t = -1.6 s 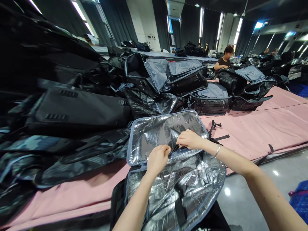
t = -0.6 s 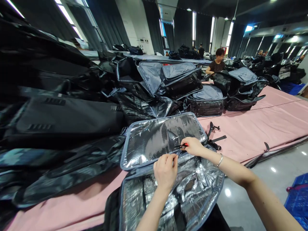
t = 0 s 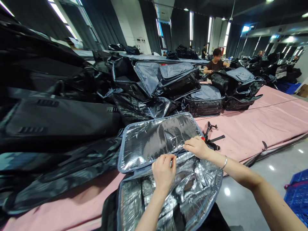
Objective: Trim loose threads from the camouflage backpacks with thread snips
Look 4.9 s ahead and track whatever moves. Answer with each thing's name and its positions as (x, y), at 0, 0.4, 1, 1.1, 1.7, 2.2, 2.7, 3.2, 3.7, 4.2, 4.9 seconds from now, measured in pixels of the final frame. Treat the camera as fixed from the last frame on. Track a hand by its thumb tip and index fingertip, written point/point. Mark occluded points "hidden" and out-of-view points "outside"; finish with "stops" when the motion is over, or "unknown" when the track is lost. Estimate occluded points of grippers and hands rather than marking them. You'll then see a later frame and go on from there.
red-handled thread snips: (203, 139) (188, 148) (187, 166) (187, 166) (187, 172) (187, 169) (188, 168) (186, 170) (186, 170) (184, 175) (186, 170)
left hand: (175, 157)/(174, 158) (174, 161)/(175, 164) (162, 163)/(167, 160) (162, 166)/(168, 163) (170, 162)/(170, 170) stops
right hand: (186, 147)/(184, 148) (186, 147)/(184, 147) (179, 152)/(177, 158) (179, 153)/(179, 159) (180, 159)/(179, 163) (182, 170)/(181, 164) (185, 168)/(185, 164) (182, 170)/(183, 166) (181, 171)/(182, 167) (180, 167)/(182, 167) (182, 169)/(183, 166)

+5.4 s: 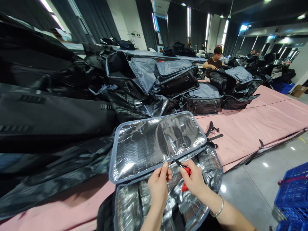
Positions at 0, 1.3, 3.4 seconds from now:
camouflage backpack with silver and gray lining: (162, 172) (165, 173) (166, 181)
red-handled thread snips: (186, 170) (182, 158) hidden
left hand: (168, 164)/(169, 172) (168, 163)/(169, 169) outside
right hand: (182, 169)/(181, 167) (180, 159)/(179, 154) (218, 169)/(226, 170)

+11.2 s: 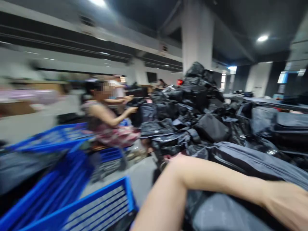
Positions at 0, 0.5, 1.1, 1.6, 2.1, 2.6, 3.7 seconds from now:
camouflage backpack with silver and gray lining: hidden hidden (259, 193) (258, 193) (269, 197) (270, 191) (273, 195)
red-handled thread snips: hidden hidden outside outside outside (302, 155) (297, 162)

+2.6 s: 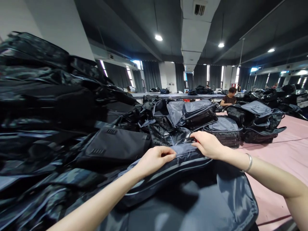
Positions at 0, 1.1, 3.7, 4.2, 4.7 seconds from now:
camouflage backpack with silver and gray lining: (180, 191) (182, 194) (178, 205) (201, 173) (199, 181)
red-handled thread snips: (193, 140) (192, 148) hidden hidden (235, 225)
left hand: (176, 155)/(176, 158) (176, 160)/(177, 161) (147, 164)/(143, 162) (175, 187)/(178, 189) (188, 212)/(190, 214)
right hand: (192, 145)/(189, 138) (191, 151)/(187, 150) unknown

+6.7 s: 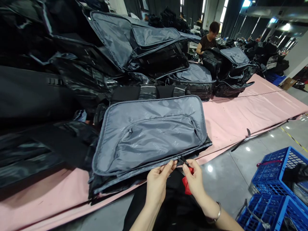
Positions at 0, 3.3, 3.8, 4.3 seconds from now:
camouflage backpack with silver and gray lining: (148, 138) (144, 137) (140, 139) (142, 134)
red-handled thread snips: (187, 176) hidden (210, 156) hidden
left hand: (174, 162)/(174, 161) (127, 185)/(122, 191) (166, 176)/(164, 176) (199, 164)/(200, 161)

